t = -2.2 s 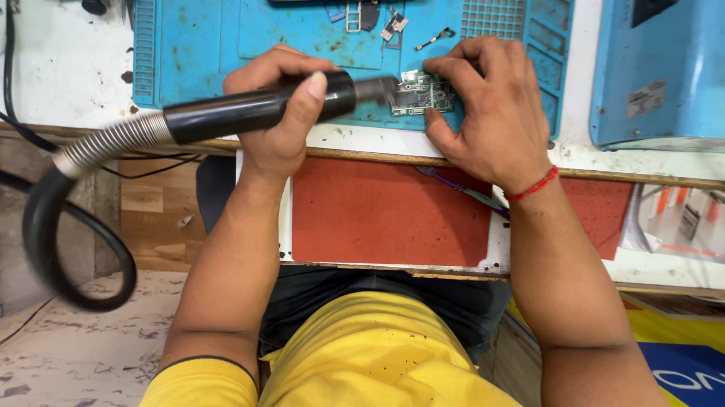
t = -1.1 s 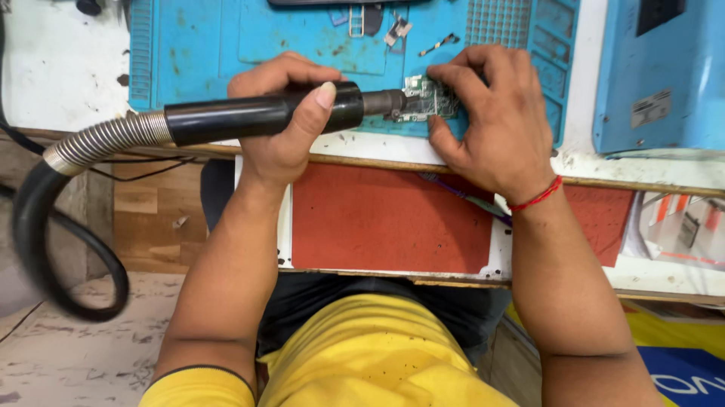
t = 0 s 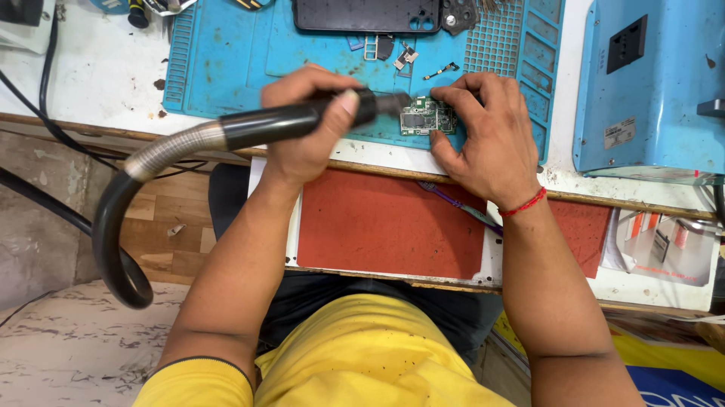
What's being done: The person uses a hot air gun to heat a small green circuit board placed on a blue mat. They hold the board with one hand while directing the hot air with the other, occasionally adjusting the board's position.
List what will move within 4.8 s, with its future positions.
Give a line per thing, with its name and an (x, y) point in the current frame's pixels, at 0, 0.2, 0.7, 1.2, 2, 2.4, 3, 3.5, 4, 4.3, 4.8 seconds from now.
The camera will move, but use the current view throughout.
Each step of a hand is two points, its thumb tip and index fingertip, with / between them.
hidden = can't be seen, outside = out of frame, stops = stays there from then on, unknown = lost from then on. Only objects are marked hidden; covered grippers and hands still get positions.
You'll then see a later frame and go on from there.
black hot air gun with hose: (294, 121) (285, 119) (291, 124) (288, 121) (281, 118) (281, 115) (290, 122) (294, 122) (283, 111) (289, 115) (290, 121)
left hand: (354, 103)/(354, 92) (344, 100)/(350, 96) (351, 110)/(354, 102) (337, 81)/(335, 77) (343, 108)/(348, 103) (344, 101)/(347, 96) (351, 114)/(352, 107) (351, 107)/(352, 97) (336, 83)/(336, 76) (352, 105)/(354, 96) (352, 112)/(355, 107)

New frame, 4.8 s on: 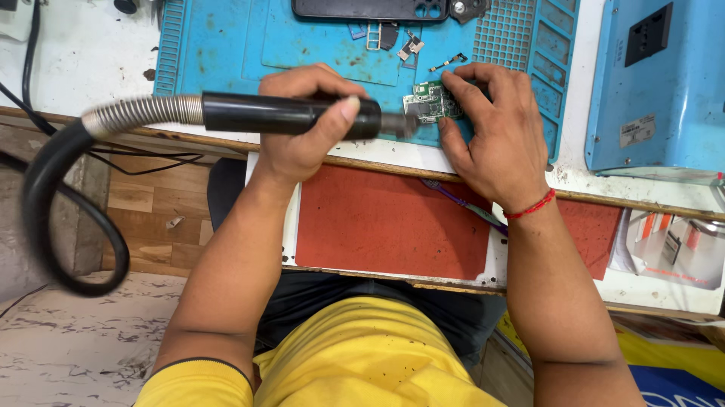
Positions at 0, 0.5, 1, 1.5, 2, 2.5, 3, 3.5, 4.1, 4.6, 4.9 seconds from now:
left hand: (356, 107)/(359, 101) (340, 79)/(339, 70) (350, 95)/(352, 90) (357, 109)/(357, 91) (354, 103)/(351, 88) (340, 82)/(340, 73) (364, 106)/(362, 92) (345, 89)/(346, 78) (355, 105)/(354, 94) (344, 94)/(350, 88) (341, 91)/(345, 86)
right hand: (444, 122)/(447, 80) (442, 124)/(445, 81) (442, 126)/(452, 78) (449, 123)/(445, 76) (445, 123)/(447, 77) (450, 121)/(454, 75) (449, 122)/(452, 75) (448, 123)/(451, 75) (458, 114)/(456, 70) (438, 125)/(443, 81) (453, 122)/(451, 80)

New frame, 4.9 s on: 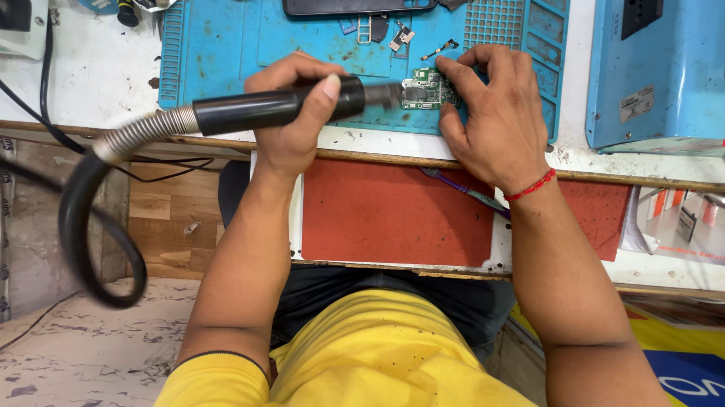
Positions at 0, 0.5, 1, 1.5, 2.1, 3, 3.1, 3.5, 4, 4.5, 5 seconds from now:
black hot air gun with hose: (278, 109) (286, 115) (288, 112) (277, 103) (294, 113) (286, 114) (279, 101) (284, 103) (285, 126) (287, 107) (278, 99)
left hand: (333, 83)/(338, 79) (347, 101)/(350, 87) (343, 91)/(345, 78) (330, 72)/(331, 64) (354, 99)/(354, 86) (349, 94)/(352, 79) (327, 70)/(328, 61) (338, 83)/(346, 77) (351, 82)/(352, 72) (342, 88)/(345, 80) (329, 67)/(330, 61)

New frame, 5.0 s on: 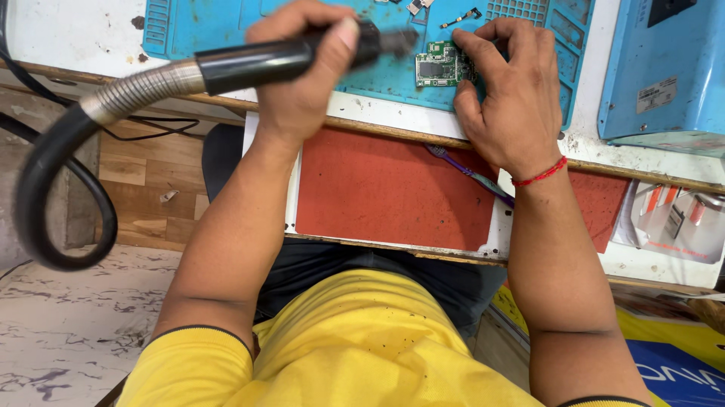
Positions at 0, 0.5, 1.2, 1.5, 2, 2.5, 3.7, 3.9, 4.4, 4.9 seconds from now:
black hot air gun with hose: (287, 60) (288, 57) (297, 73) (299, 72) (299, 73) (303, 75) (295, 72) (300, 73) (292, 71) (300, 73)
left hand: (349, 28)/(348, 22) (351, 32)/(354, 22) (368, 60)/(369, 51) (361, 54)/(362, 41) (369, 66)/(370, 54) (371, 68)/(370, 57) (359, 48)/(360, 38) (364, 54)/(365, 47) (360, 51)/(365, 41) (366, 59)/(367, 49)

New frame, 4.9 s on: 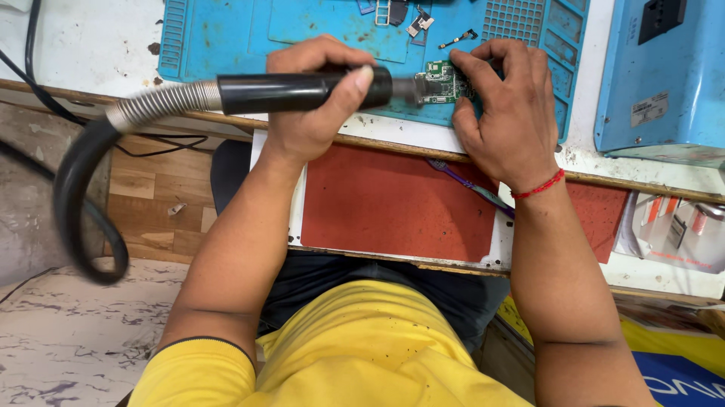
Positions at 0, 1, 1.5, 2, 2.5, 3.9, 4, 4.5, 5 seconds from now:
left hand: (365, 78)/(366, 68) (361, 63)/(361, 52) (373, 81)/(374, 68) (378, 86)/(378, 74) (369, 79)/(371, 61) (371, 91)/(370, 80) (356, 65)/(358, 56) (372, 85)/(369, 74) (374, 95)/(370, 83)

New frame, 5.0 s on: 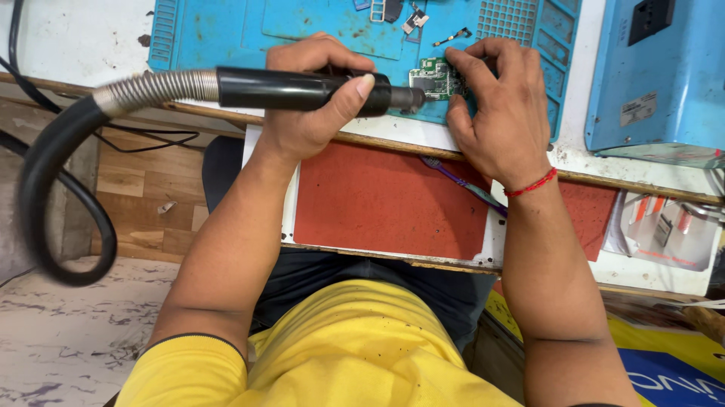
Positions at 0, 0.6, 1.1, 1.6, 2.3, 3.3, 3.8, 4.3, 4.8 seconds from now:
black hot air gun with hose: (301, 92) (294, 77) (304, 89) (303, 94) (305, 94) (294, 78) (290, 80) (319, 95) (305, 87)
left hand: (372, 89)/(367, 77) (356, 59)/(357, 50) (373, 84)/(373, 68) (369, 89)/(368, 76) (372, 85)/(367, 74) (348, 47)/(346, 37) (351, 54)/(351, 46) (385, 95)/(382, 70) (371, 73)/(368, 54)
right hand: (458, 101)/(453, 61) (465, 102)/(478, 32) (462, 103)/(470, 38) (460, 103)/(466, 43) (460, 103)/(467, 45) (461, 102)/(465, 45) (458, 104)/(465, 46) (452, 103)/(468, 41) (444, 104)/(455, 44)

